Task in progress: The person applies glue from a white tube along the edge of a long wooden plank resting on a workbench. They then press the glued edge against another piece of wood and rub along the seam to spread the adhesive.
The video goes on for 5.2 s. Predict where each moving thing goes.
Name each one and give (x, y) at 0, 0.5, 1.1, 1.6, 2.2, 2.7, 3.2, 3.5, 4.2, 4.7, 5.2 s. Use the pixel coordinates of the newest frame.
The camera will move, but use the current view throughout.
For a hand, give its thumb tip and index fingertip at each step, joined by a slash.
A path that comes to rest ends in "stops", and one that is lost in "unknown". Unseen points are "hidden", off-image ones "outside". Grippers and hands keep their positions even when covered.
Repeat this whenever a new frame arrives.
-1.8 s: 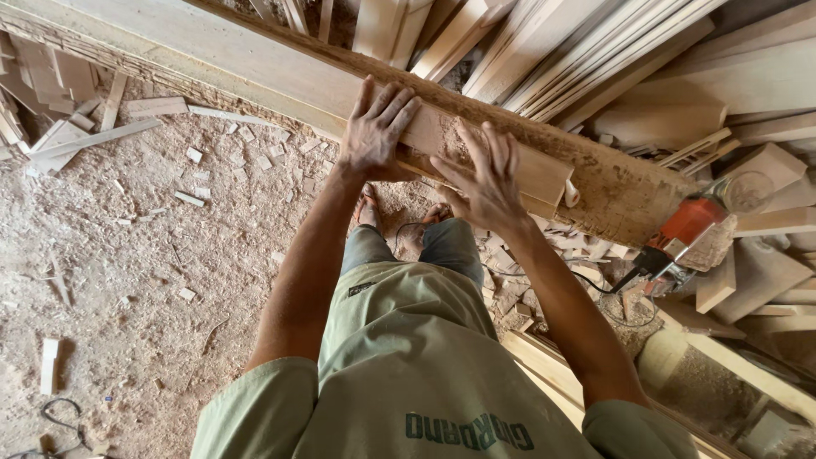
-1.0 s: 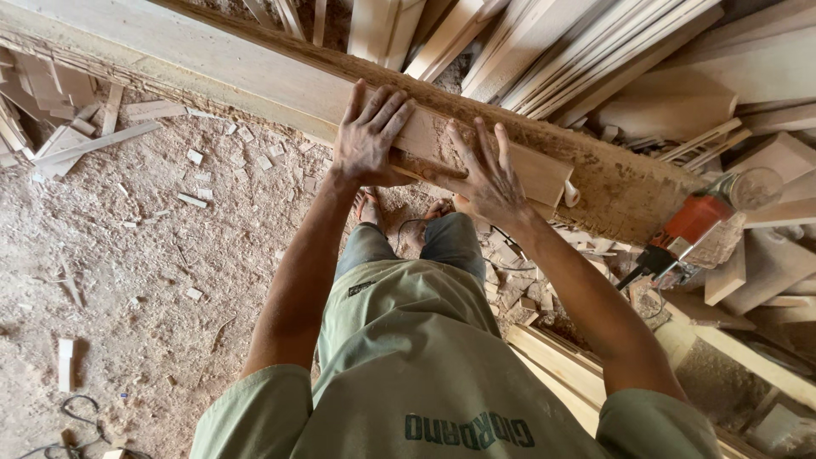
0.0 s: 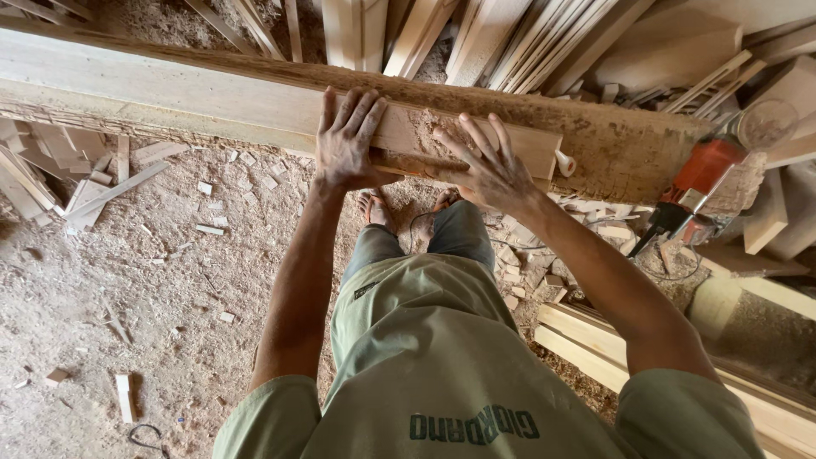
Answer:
left hand: (406, 179)/(378, 96) (407, 176)/(378, 99) (408, 176)/(381, 92) (410, 175)/(380, 95) (408, 179)/(380, 100) (411, 174)/(379, 96) (411, 170)/(379, 98) (401, 154)/(383, 96) (408, 179)/(382, 95) (406, 180)/(378, 100) (400, 187)/(375, 104)
right hand: (458, 181)/(424, 169) (471, 191)/(454, 163) (459, 206)/(446, 165) (438, 199)/(422, 168) (444, 186)/(419, 168) (425, 179)/(400, 162) (424, 187)/(397, 161) (421, 181)/(391, 150) (451, 197)/(443, 172) (465, 172)/(417, 171) (448, 185)/(413, 174)

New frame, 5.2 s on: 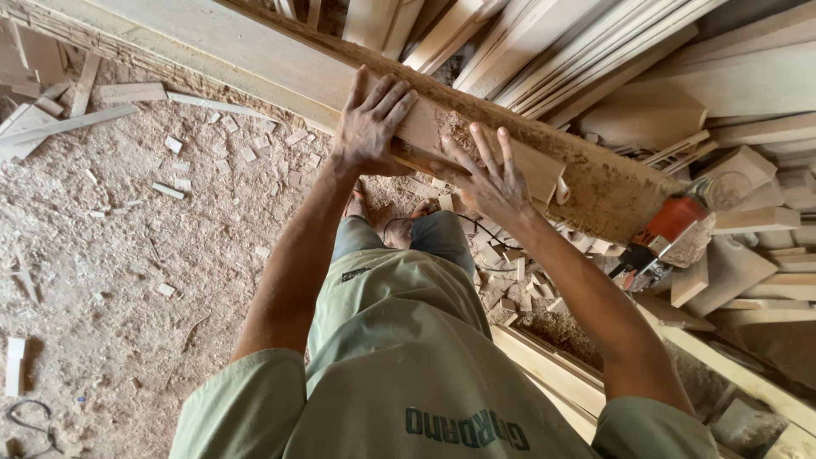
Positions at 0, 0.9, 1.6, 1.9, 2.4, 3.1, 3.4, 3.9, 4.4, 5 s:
left hand: (415, 177)/(408, 91) (427, 167)/(413, 86) (431, 169)/(420, 84) (434, 169)/(422, 85) (431, 167)/(425, 82) (434, 156)/(428, 80) (430, 166)/(423, 79) (438, 165)/(432, 84) (437, 167)/(429, 83) (430, 171)/(423, 88)
right hand: (457, 185)/(434, 164) (468, 167)/(416, 153) (474, 176)/(443, 157) (468, 180)/(465, 148) (473, 188)/(466, 158) (414, 186)/(420, 140) (459, 190)/(457, 147) (569, 205)/(571, 205) (517, 193)/(524, 171) (464, 186)/(463, 155)

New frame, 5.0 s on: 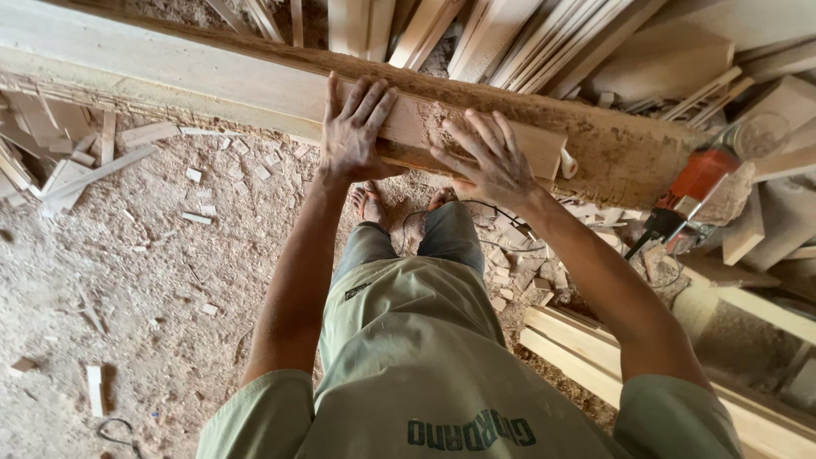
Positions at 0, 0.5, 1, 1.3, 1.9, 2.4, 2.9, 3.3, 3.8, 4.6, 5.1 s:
left hand: (410, 169)/(390, 86) (409, 175)/(381, 86) (410, 177)/(385, 88) (412, 178)/(385, 87) (414, 171)/(386, 86) (407, 177)/(392, 83) (411, 174)/(392, 87) (405, 179)/(394, 89) (411, 173)/(395, 84) (419, 174)/(403, 85) (428, 170)/(406, 79)
right hand: (449, 179)/(436, 151) (446, 176)/(469, 106) (438, 180)/(417, 151) (440, 181)/(411, 166) (440, 179)/(410, 165) (441, 179)/(413, 163) (444, 178)/(416, 160) (444, 175)/(404, 154) (444, 175)/(402, 153) stops

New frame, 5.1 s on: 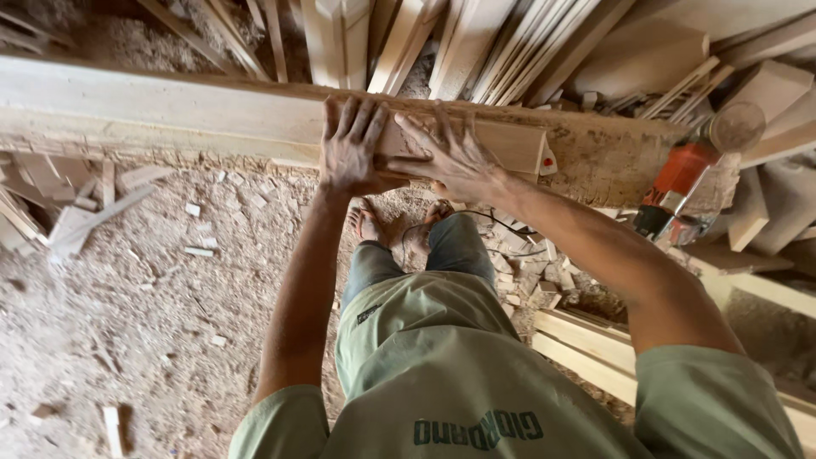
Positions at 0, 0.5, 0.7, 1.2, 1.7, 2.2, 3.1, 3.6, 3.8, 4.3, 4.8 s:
small white glue bottle: (548, 161) (548, 161) (548, 161) (548, 161) (548, 161) (548, 161) (548, 161) (553, 161) (555, 161) (560, 162) (564, 175)
right hand: (433, 182)/(387, 164) (451, 178)/(410, 169) (453, 176)/(412, 170) (453, 180)/(419, 169) (467, 193)/(436, 168) (454, 196)/(430, 169) (421, 198)/(382, 154) (551, 129)/(549, 122) (554, 145)/(568, 136) (567, 144)/(569, 146) (586, 181)/(564, 199)

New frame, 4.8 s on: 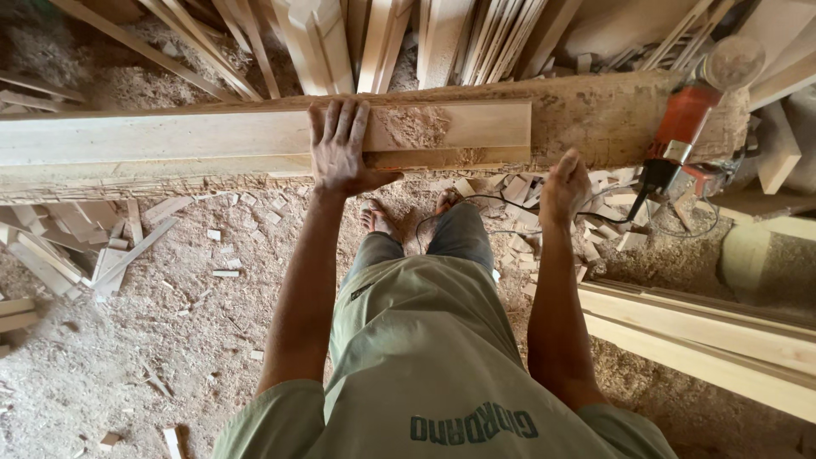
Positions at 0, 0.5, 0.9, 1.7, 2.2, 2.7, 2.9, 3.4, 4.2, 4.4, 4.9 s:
small white glue bottle: (553, 149) (559, 162) (467, 177) (401, 174) (392, 174) (390, 174) (391, 171) (393, 170) (394, 169) (398, 169) (405, 169)
small white conical cap: (555, 122) (557, 134) stops
right hand: (575, 151)/(557, 172) (557, 158)/(550, 159) (462, 187)/(462, 172) (405, 180)/(412, 174) (396, 180)/(401, 171) (393, 180)/(402, 173) (396, 177)/(403, 173) (401, 175)/(408, 172) (405, 175)/(410, 175) (411, 173)/(414, 172) (414, 172)/(419, 173)

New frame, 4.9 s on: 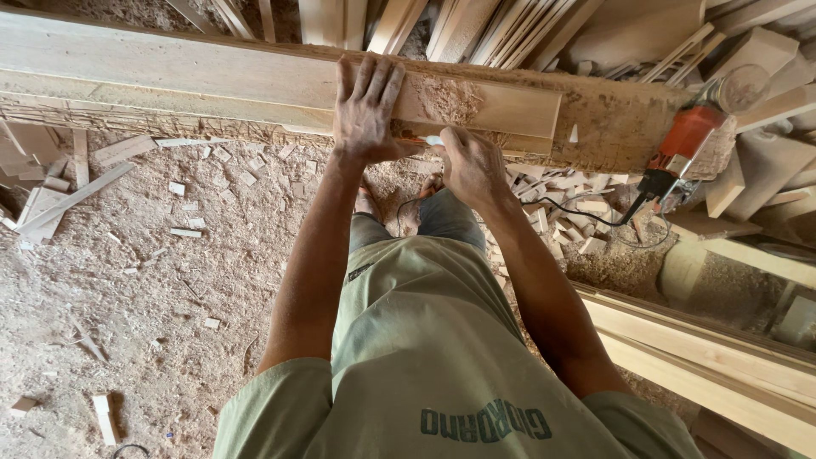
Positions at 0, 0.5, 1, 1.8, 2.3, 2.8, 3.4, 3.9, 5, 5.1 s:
small white glue bottle: (436, 140) (458, 142) (528, 146) hidden hidden hidden hidden hidden hidden hidden
left hand: (425, 154)/(395, 65) (425, 153)/(397, 62) (425, 153)/(398, 60) (428, 151)/(397, 59) (430, 149)/(396, 61) (428, 150)/(395, 60) (404, 150)/(391, 63) (375, 134)/(394, 134) (382, 146)/(399, 132) (376, 127)/(394, 92)
right hand: (440, 145)/(445, 147) (462, 146)/(464, 149) (529, 145)/(525, 148) (488, 152)/(489, 166) (486, 145)/(487, 155) (486, 145)/(487, 155) (482, 144)/(482, 154) (482, 145)/(483, 155) (482, 144)/(480, 150) (482, 144)/(485, 157)

